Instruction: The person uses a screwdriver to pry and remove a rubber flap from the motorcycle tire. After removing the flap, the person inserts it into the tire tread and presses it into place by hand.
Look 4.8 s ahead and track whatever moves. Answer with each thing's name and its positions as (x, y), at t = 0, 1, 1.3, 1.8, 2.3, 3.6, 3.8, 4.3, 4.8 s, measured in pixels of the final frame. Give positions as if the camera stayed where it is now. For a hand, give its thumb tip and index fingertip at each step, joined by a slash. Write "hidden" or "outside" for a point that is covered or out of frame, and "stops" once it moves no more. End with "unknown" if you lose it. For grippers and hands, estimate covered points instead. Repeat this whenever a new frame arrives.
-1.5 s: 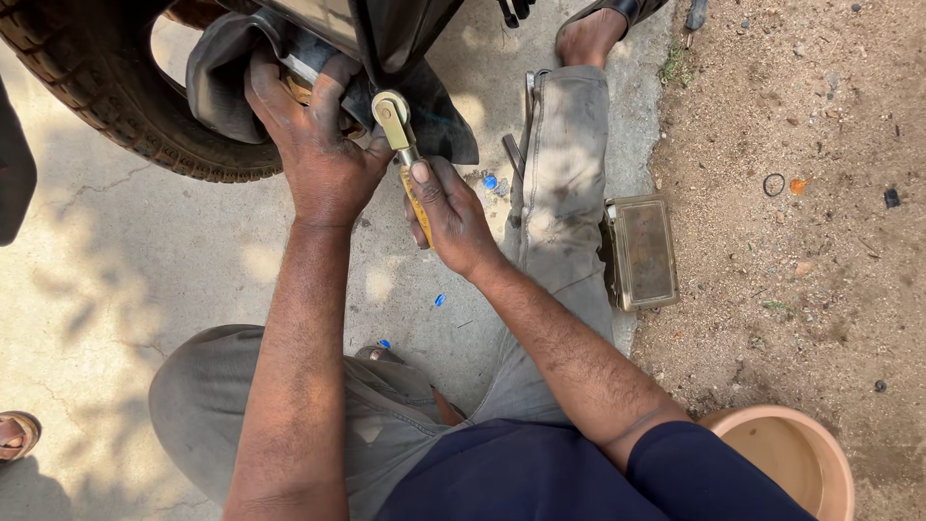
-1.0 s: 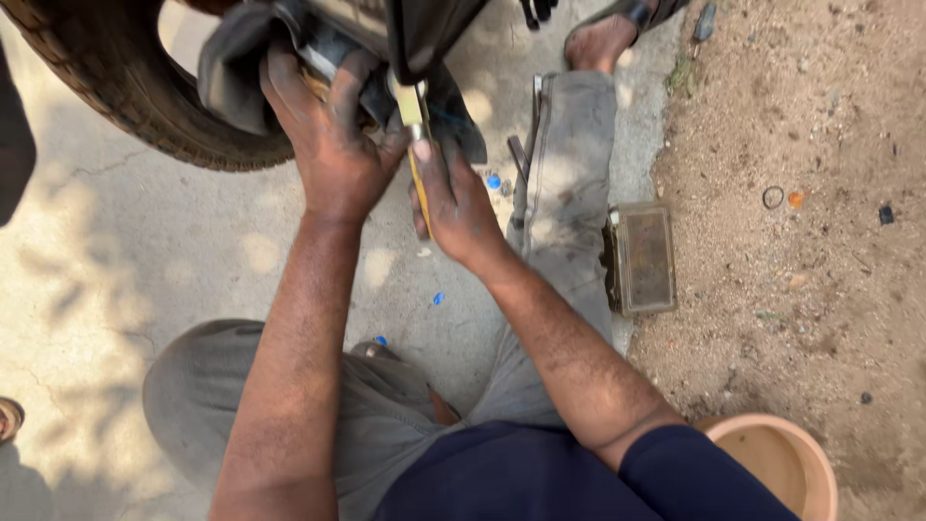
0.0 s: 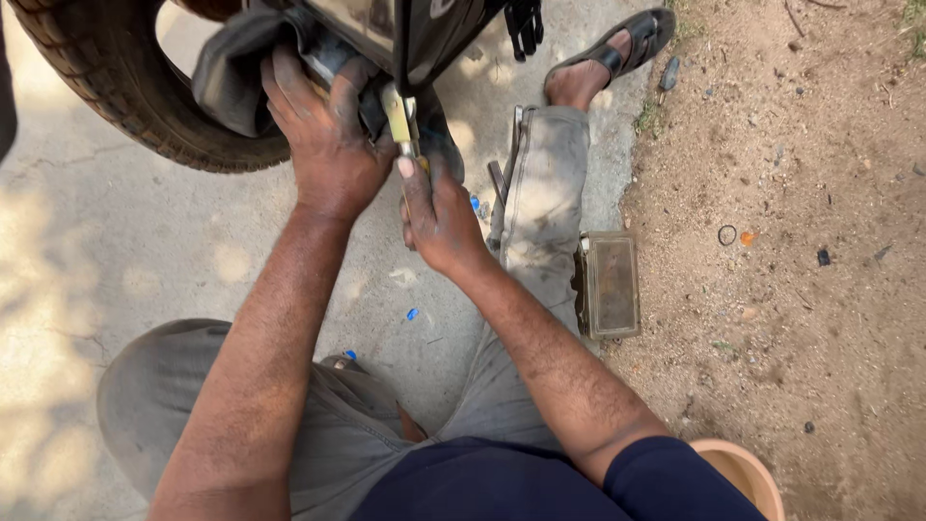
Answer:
wooden-handled metal patch roller: (407, 151) (406, 163) (410, 154) (408, 159) (410, 132) (407, 154) (404, 163) (406, 163) (403, 155)
left hand: (394, 114)/(363, 57) (394, 106)/(362, 61) (400, 108)/(361, 59) (391, 108)/(367, 52) (396, 116)/(364, 56) (367, 117)/(363, 62) (388, 108)/(360, 57) (398, 105)/(364, 57) (387, 116)/(357, 63)
right hand: (402, 166)/(403, 170) (404, 168)/(400, 176) (406, 154)/(401, 167) (401, 161)/(399, 173) (408, 151)/(405, 172) (403, 172)/(397, 192) (404, 166)/(395, 181) (408, 160)/(405, 138) (404, 164)/(392, 178)

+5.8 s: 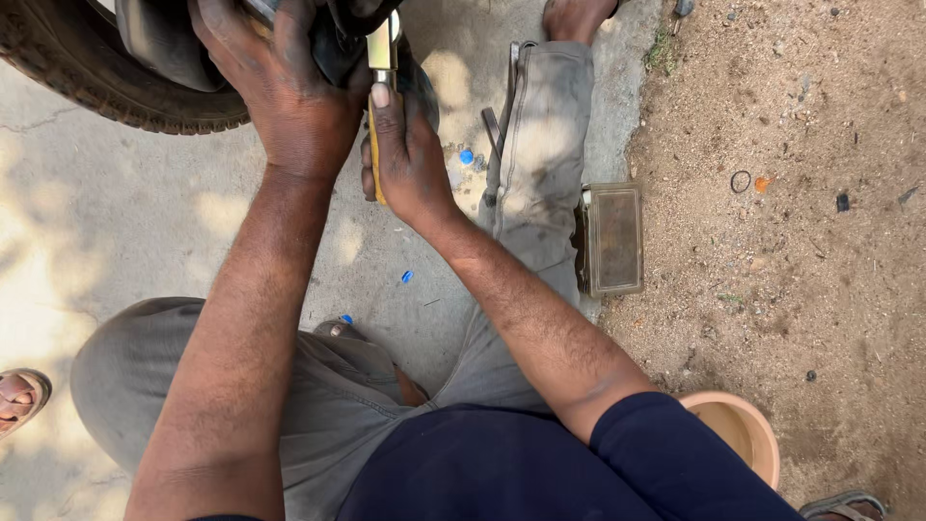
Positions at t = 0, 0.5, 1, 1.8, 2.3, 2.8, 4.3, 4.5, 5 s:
wooden-handled metal patch roller: (380, 80) (409, 96) (419, 63) (423, 49) (409, 50) (412, 62) (407, 87) (400, 84) (412, 87)
left hand: (350, 57)/outside (357, 55)/outside (359, 68)/outside (357, 75)/outside (362, 60)/outside (350, 66)/outside (350, 62)/outside stops
right hand: (380, 112)/(373, 137) (398, 106)/(406, 92) (396, 81)/(416, 55) (393, 70)/(401, 22) (381, 74)/(382, 24) (394, 88)/(406, 55) (387, 106)/(399, 68) (381, 105)/(387, 56) (387, 102)/(398, 69)

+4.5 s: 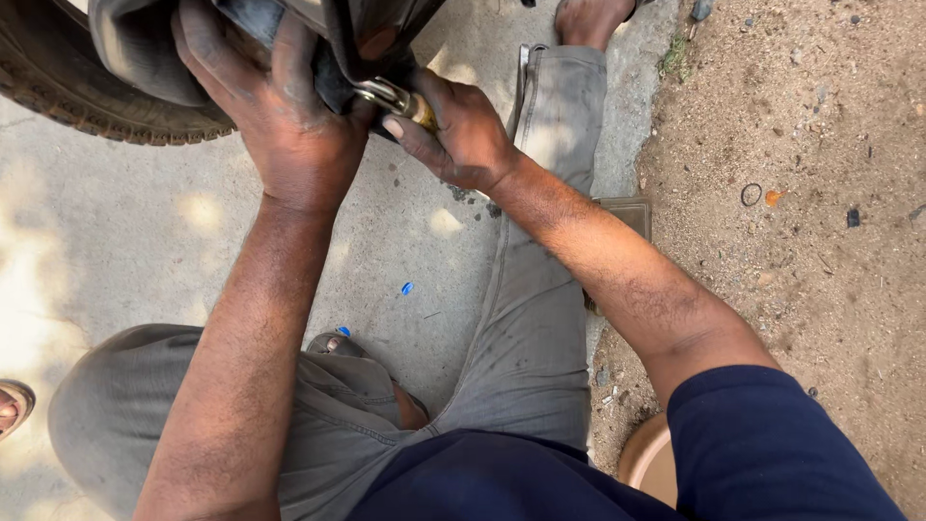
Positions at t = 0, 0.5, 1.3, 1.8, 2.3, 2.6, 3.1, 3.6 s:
wooden-handled metal patch roller: (412, 106) (424, 109) (468, 195) (525, 153) (462, 34) (471, 29) stops
black rubber inner tube: (255, 17) (262, 11) outside outside outside outside outside outside
left hand: (360, 84)/(310, 13) (365, 78)/(308, 4) (373, 72)/outside (379, 74)/outside (383, 78)/outside (389, 71)/(348, 3) (391, 72)/outside (365, 66)/outside
right hand: (391, 127)/(399, 76) (398, 124)/(410, 88) (471, 238)/(478, 187) (593, 86)/(581, 78) outside outside outside outside

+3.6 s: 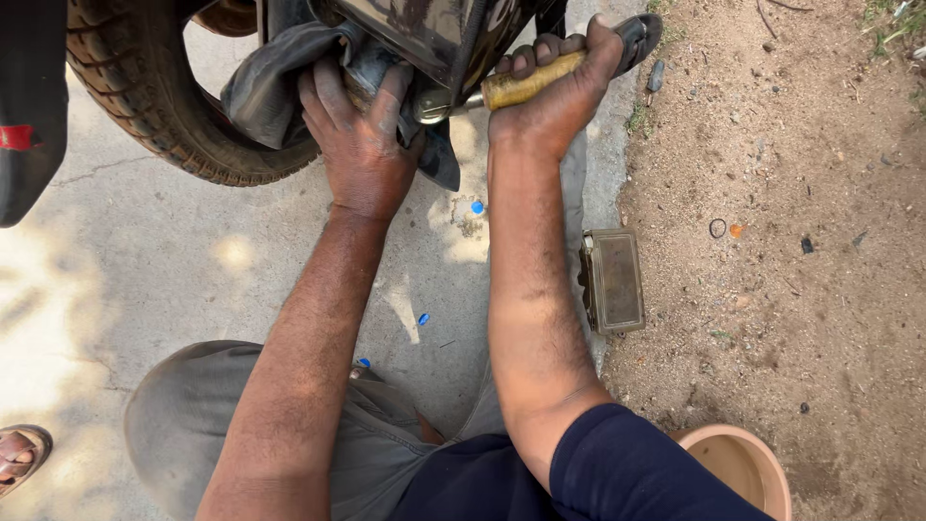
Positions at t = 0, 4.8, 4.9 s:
wooden-handled metal patch roller: (492, 94) (478, 96) (472, 120)
black rubber inner tube: (362, 61) (303, 88) (303, 84)
left hand: (401, 123)/(399, 70) (377, 142)/(346, 77) (375, 141)/(344, 76)
right hand: (600, 30)/(573, 53) (592, 75)/(530, 66) (577, 78)/(524, 74)

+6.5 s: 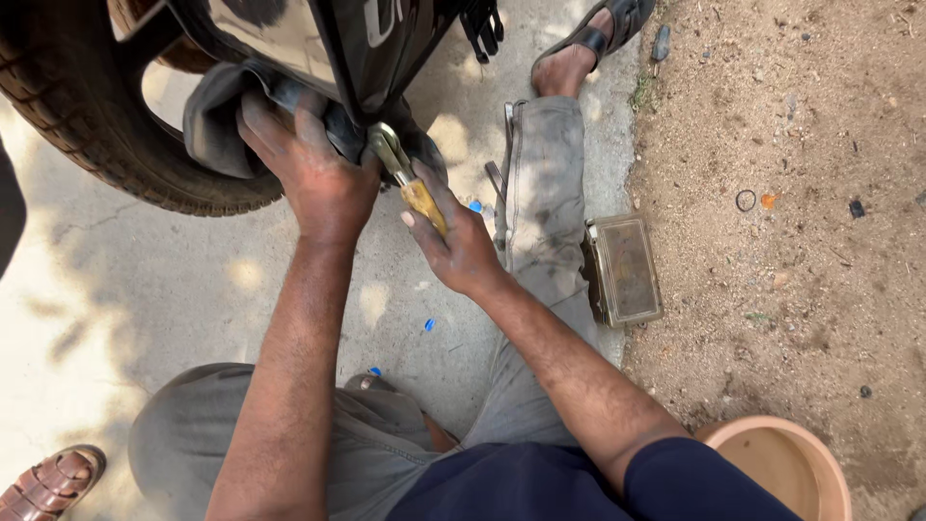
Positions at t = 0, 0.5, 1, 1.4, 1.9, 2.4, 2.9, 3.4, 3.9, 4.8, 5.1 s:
wooden-handled metal patch roller: (412, 190) (401, 158) (407, 166) (409, 171) (410, 178) (406, 173) (398, 160) (393, 153) (404, 180) stops
black rubber inner tube: (281, 90) (279, 101) (277, 99) (277, 92) (278, 105) (220, 145) (287, 90) (287, 92) (290, 86) (232, 153) (221, 144)

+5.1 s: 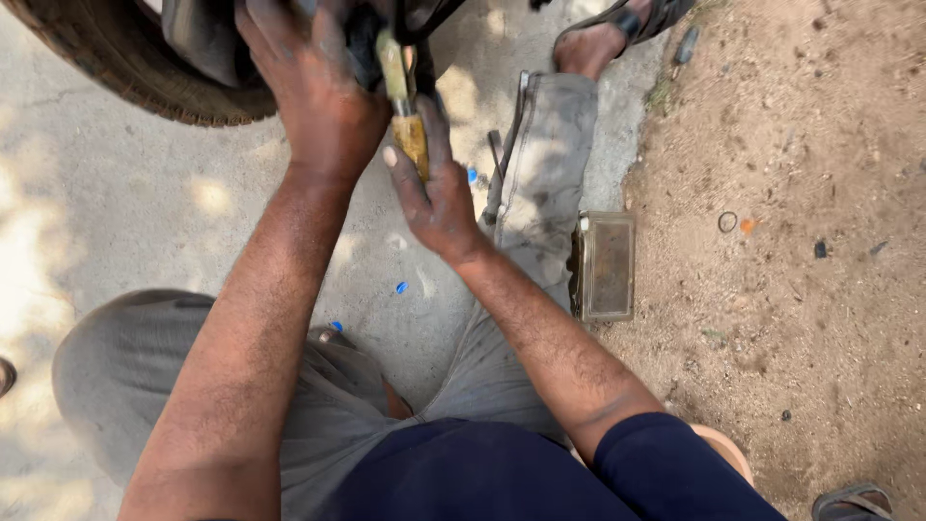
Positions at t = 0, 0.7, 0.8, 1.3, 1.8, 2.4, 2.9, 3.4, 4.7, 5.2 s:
wooden-handled metal patch roller: (407, 122) (406, 137) (405, 116) (403, 104) (570, 194) (585, 275) (602, 261) hidden hidden hidden
black rubber inner tube: (205, 38) (206, 39) (207, 45) (209, 27) (369, 58) (403, 103) (402, 118) (344, 224) (448, 58) (420, 58)
left hand: (392, 53)/outside (370, 52)/outside (371, 53)/outside (377, 59)/outside (372, 116)/(329, 2) (316, 69)/(323, 98) (315, 88)/(346, 66) (402, 269)/(407, 256) (328, 139)/(394, 157) (321, 144)/(334, 135)
right hand: (397, 160)/(423, 100) (393, 166)/(424, 108) (396, 161)/(425, 105) (395, 150)/(422, 87) (570, 212)/(566, 206) (590, 269)/(581, 270) (596, 262)/(615, 260) (577, 250)/(582, 242) (560, 50)/(576, 23) (536, 177)/(551, 156)

